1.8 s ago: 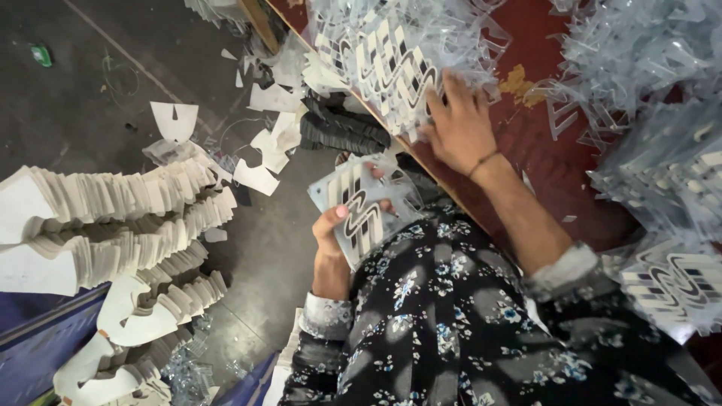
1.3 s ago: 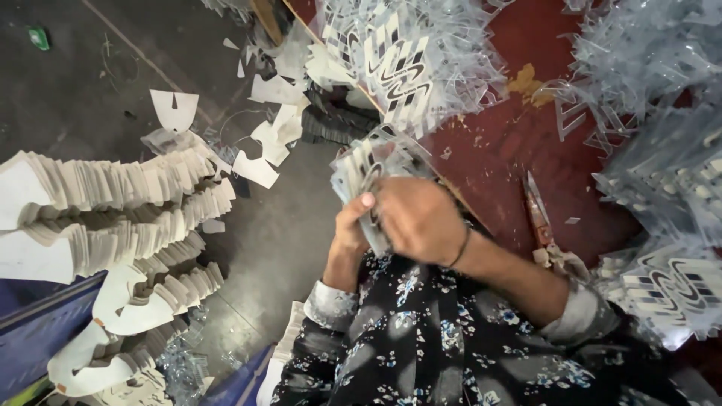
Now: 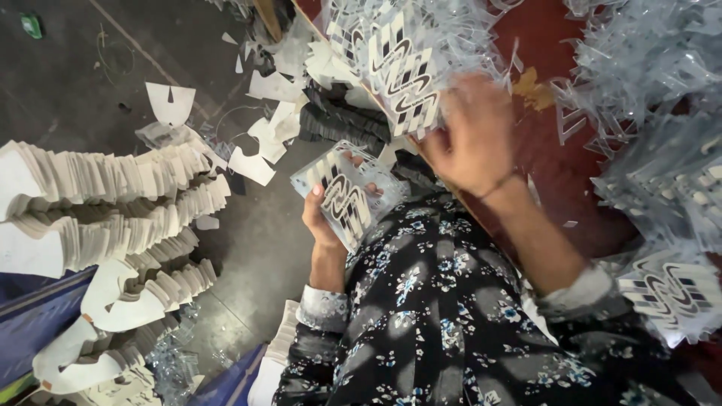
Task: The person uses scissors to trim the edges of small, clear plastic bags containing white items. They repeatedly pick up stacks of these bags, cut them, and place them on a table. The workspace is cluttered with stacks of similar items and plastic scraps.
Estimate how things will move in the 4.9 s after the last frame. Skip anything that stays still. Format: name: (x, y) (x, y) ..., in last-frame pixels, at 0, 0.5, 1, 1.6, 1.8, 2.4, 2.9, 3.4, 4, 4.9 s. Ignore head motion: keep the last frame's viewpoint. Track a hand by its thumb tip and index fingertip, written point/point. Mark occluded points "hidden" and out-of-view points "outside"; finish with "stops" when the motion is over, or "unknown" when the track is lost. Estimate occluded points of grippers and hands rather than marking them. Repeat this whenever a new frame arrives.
stack of printed clear plastic pieces: (347, 196) (350, 183) (345, 198) (295, 203) (326, 199) (337, 196) (342, 197) (346, 174) (342, 197) (346, 195)
left hand: (315, 187)/(345, 154) (324, 184)/(353, 157) (297, 195)/(339, 153) (221, 211)/(281, 154) (259, 193)/(314, 155) (279, 198)/(332, 155) (293, 190)/(328, 160) (332, 196)/(356, 147) (305, 198)/(331, 161) (319, 198)/(341, 166)
right hand: (438, 123)/(453, 83) (383, 202)/(373, 192) (396, 120)/(411, 79) (411, 129)/(426, 107) (405, 137)/(419, 101) (446, 132)/(442, 117) (409, 126)/(415, 103) (362, 223)/(360, 215) (418, 107)/(422, 96) (379, 141)/(385, 124)

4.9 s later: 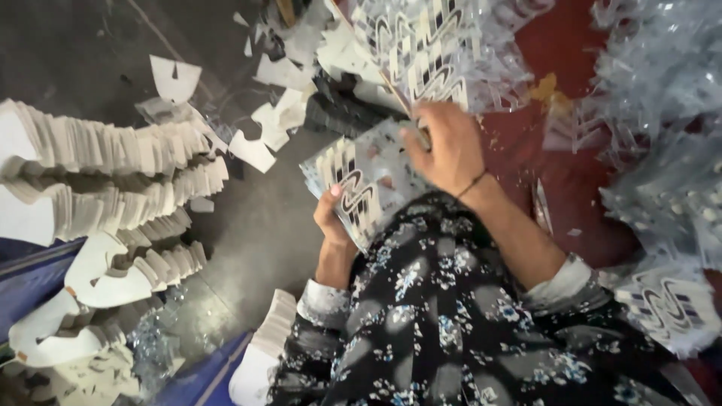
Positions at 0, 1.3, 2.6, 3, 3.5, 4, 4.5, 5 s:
stack of printed clear plastic pieces: (361, 188) (360, 190) (359, 186) (357, 183) (365, 200) (363, 206) (366, 206) (367, 202)
left hand: (334, 187)/(358, 159) (328, 191)/(357, 153) (319, 188)/(346, 155) (323, 184)/(352, 150) (311, 187)/(360, 159) (321, 191)/(363, 163) (326, 186)/(361, 159) (332, 194)/(373, 159)
right hand: (403, 137)/(410, 120) (402, 135)/(417, 98) (424, 132)/(429, 107) (443, 142)/(436, 132) (367, 259)/(346, 168) (367, 260)/(336, 181) (369, 262)/(335, 181) (370, 256)/(338, 172)

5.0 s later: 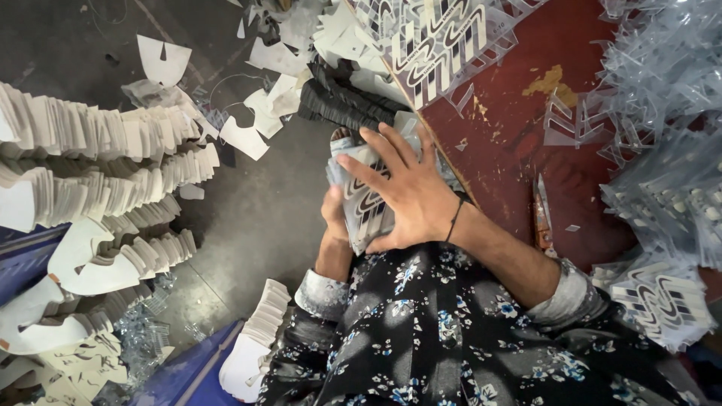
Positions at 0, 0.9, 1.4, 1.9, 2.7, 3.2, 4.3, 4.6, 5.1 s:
stack of printed clear plastic pieces: (367, 194) (352, 181) (322, 143) (281, 90) (260, 88) (257, 82) (262, 80) (272, 77) (301, 110)
left hand: (330, 186)/(373, 149) (309, 174)/(344, 155) (277, 132)/(315, 114) (238, 82)/(287, 74) (198, 52)/(259, 54) (214, 69)/(270, 77) (187, 47)/(259, 53) (245, 85)/(296, 89) (267, 100)/(343, 99)
right hand: (369, 249)/(338, 163) (410, 82)/(442, 18) (567, 5)/outside (301, 101)/(311, 79) (411, 87)/(411, 71) (259, 102)/(266, 91) (395, 86)/(396, 74) (297, 79)/(307, 71) (299, 100)/(358, 53)

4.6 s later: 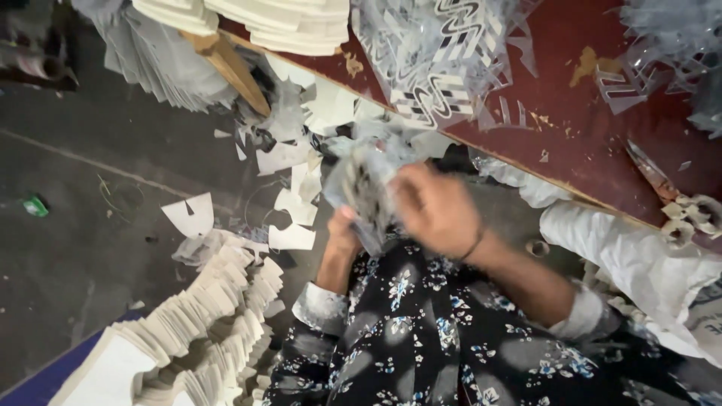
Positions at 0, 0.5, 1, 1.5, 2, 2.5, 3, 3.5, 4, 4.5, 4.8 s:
stack of printed clear plastic pieces: (367, 189) (430, 206) (531, 179) (581, 141) (601, 132) (590, 179) (641, 178) (645, 190) (658, 236) (677, 254) (674, 253)
scissors with cloth-wrapped handles: (666, 189) (666, 189) (666, 189) (666, 189) (638, 192) (614, 194) (614, 248) (645, 248) (662, 256) (640, 270) (658, 274)
left hand: (343, 208)/(370, 181) (400, 216)/(438, 171) (519, 212)/(540, 151) (560, 160)/(558, 134) (557, 164)/(549, 147) (578, 196)/(568, 182) (634, 204)/(622, 184) (639, 216)/(627, 195) (637, 254)/(645, 233) (657, 288)/(664, 250) (656, 287)/(664, 250)
right hand: (409, 183)/(409, 171) (438, 202)/(459, 134) (525, 195)/(534, 152) (592, 150)/(609, 138) (655, 171)/(674, 136) (645, 238)/(653, 226) (663, 262)/(604, 255) outside/(647, 270) (683, 334)/(662, 221) (678, 326)/(630, 230) (684, 344)/(650, 277)

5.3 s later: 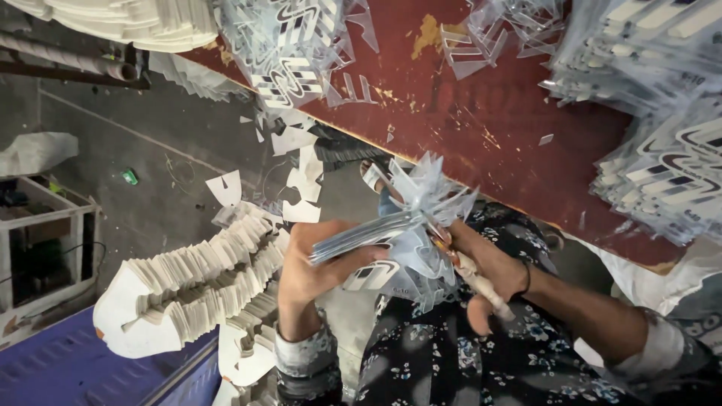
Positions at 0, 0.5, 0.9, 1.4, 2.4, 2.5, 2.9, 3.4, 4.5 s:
stack of printed clear plastic pieces: (389, 235) (394, 233) (396, 234) (379, 232) (384, 231) (380, 220) (349, 165) (295, 100) (341, 164)
scissors with cloth-wrapped handles: (446, 245) (452, 238) (456, 240) (455, 238) (461, 242) (459, 230) (529, 155) (479, 228) (428, 196)
left hand: (378, 257)/(375, 235) (386, 250)/(378, 241) (392, 254)/(388, 240) (373, 246)/(366, 228) (366, 243)/(360, 232) (364, 231)/(357, 219) (338, 176)/(329, 153) (289, 87)/(263, 65) (353, 167)/(339, 140)
right hand: (460, 296)/(427, 225) (459, 311)/(445, 226) (459, 305)/(441, 218) (468, 280)/(467, 256) (474, 275)/(469, 255) (471, 266)/(467, 251) (503, 214)/(481, 205) (475, 247)/(445, 246) (419, 222)/(418, 206)

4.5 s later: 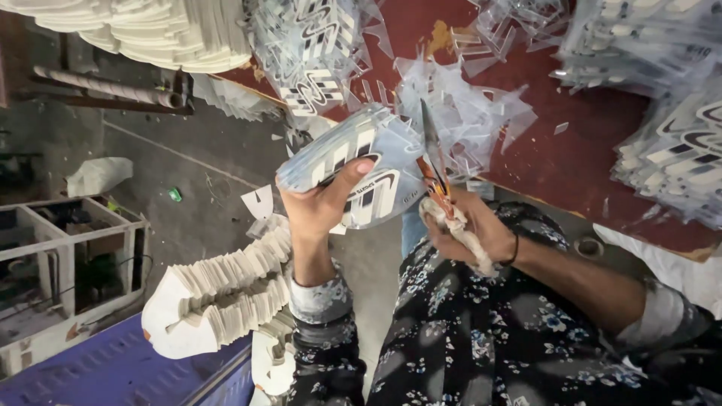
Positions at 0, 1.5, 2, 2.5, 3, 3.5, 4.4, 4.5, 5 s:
stack of printed clear plastic pieces: (359, 164) (378, 141) (370, 112) (425, 88) outside outside (450, 4) (442, 7) outside
scissors with cloth-wrapped handles: (442, 195) (461, 218) (425, 197) (458, 183) (527, 110) (524, 93) (507, 82) (508, 84) (502, 110)
left hand: (370, 167)/(357, 142) (382, 156)/(380, 125) (363, 129)/(377, 98) (412, 103)/(428, 74) (468, 2)/outside (452, 7)/outside (456, 12)/outside (446, 14)/outside outside
right hand: (436, 223)/(435, 208) (456, 228)/(446, 218) (407, 205)/(404, 181) (413, 209)/(429, 157) (490, 163)/(491, 147) (534, 135)/(516, 133) (510, 125)/(507, 123) (497, 136)/(509, 134) (523, 183)/(490, 149)

